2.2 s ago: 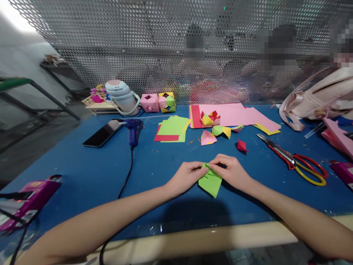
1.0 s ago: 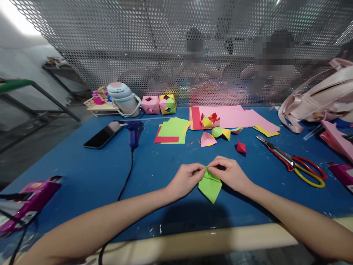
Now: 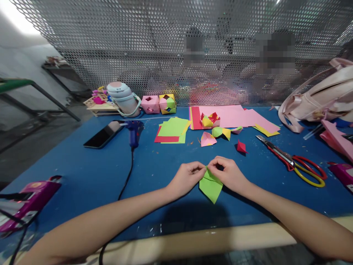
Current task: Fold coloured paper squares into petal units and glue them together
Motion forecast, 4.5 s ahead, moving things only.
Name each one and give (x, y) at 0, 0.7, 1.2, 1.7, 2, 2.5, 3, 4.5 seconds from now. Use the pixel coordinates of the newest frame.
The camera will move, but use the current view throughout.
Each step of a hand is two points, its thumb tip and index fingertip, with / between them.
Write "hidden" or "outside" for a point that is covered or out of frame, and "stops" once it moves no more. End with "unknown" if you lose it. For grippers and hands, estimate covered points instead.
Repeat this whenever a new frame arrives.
green folded paper petal: (211, 186) (209, 176) (210, 176) (211, 170) (209, 163) (206, 172) stops
left hand: (206, 170)/(208, 174) (203, 164)/(203, 167) (206, 165)/(205, 168) (204, 163)/(202, 165) (207, 166)/(200, 161) (210, 170)/(208, 168) (209, 168)/(208, 168) (205, 170)/(209, 167)
right hand: (210, 166)/(210, 172) (210, 168)/(210, 170) (210, 167)/(208, 170) (215, 162)/(210, 162) (215, 162)/(212, 152) (215, 165)/(212, 168) (211, 167)/(209, 165) (210, 165)/(207, 167)

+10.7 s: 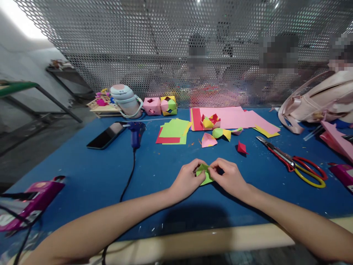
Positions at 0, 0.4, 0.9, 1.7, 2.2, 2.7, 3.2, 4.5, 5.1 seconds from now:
green folded paper petal: (205, 174) (205, 174) (204, 175) (205, 174) (205, 171) (206, 168) (207, 165) (207, 168) (202, 165)
red folded paper petal: (242, 149) (242, 149) (242, 149) (242, 149) (242, 149) (241, 149) (223, 157) (210, 159) (207, 166)
left hand: (203, 172)/(207, 168) (204, 165)/(210, 166) (204, 170)/(207, 166) (206, 168)/(207, 171) (203, 169)/(205, 164) (203, 166)/(205, 162) (204, 165)/(207, 159) (205, 164)/(199, 165) (204, 161)/(203, 158)
right hand: (211, 169)/(211, 173) (212, 168)/(212, 172) (210, 169)/(210, 172) (211, 167)/(208, 170) (211, 166)/(210, 170) (248, 145)/(237, 137) (223, 153)/(224, 155) (212, 159)/(217, 162) (209, 163)/(213, 165)

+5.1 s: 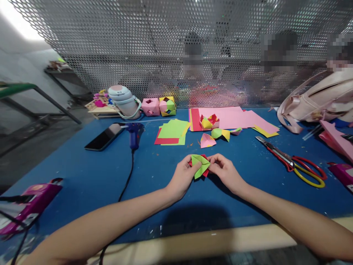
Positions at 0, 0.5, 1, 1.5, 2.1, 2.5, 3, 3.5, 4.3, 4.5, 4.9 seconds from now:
green folded paper petal: (201, 166) (201, 168) (201, 170) (205, 173) (205, 175) (204, 171) (203, 174) (204, 176) (205, 172) stops
red folded paper petal: (206, 166) (206, 170) (203, 162) (205, 164) (206, 168) (205, 182) (207, 180) (207, 185) (210, 180) stops
left hand: (203, 162)/(202, 159) (203, 165)/(199, 162) (203, 165)/(198, 164) (203, 168)/(202, 166) (204, 169)/(205, 170) (205, 168)/(203, 169) (203, 168)/(203, 170) (205, 171)/(202, 175) (207, 168)/(206, 167) (203, 162)/(208, 163) (202, 162)/(207, 163)
right hand: (208, 164)/(212, 166) (209, 164)/(212, 168) (207, 168)/(209, 166) (208, 167)/(208, 170) (209, 168)/(209, 173) (209, 167)/(212, 172) (209, 168)/(208, 171) (206, 168)/(202, 166) (208, 167)/(208, 168) stops

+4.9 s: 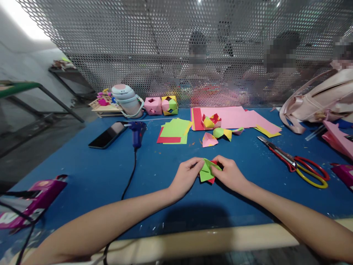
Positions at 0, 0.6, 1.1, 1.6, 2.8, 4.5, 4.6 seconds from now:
green folded paper petal: (207, 171) (207, 175) (207, 173) (205, 174) (205, 171) (175, 149) (176, 141)
red folded paper petal: (212, 180) (213, 181) (214, 177) (210, 176) (214, 173) (191, 153) (191, 144)
left hand: (204, 161)/(209, 163) (209, 166)/(208, 167) (208, 167)/(205, 167) (203, 169)/(202, 168) (205, 167)/(205, 166) (172, 142)/(174, 140) (174, 136)/(175, 133)

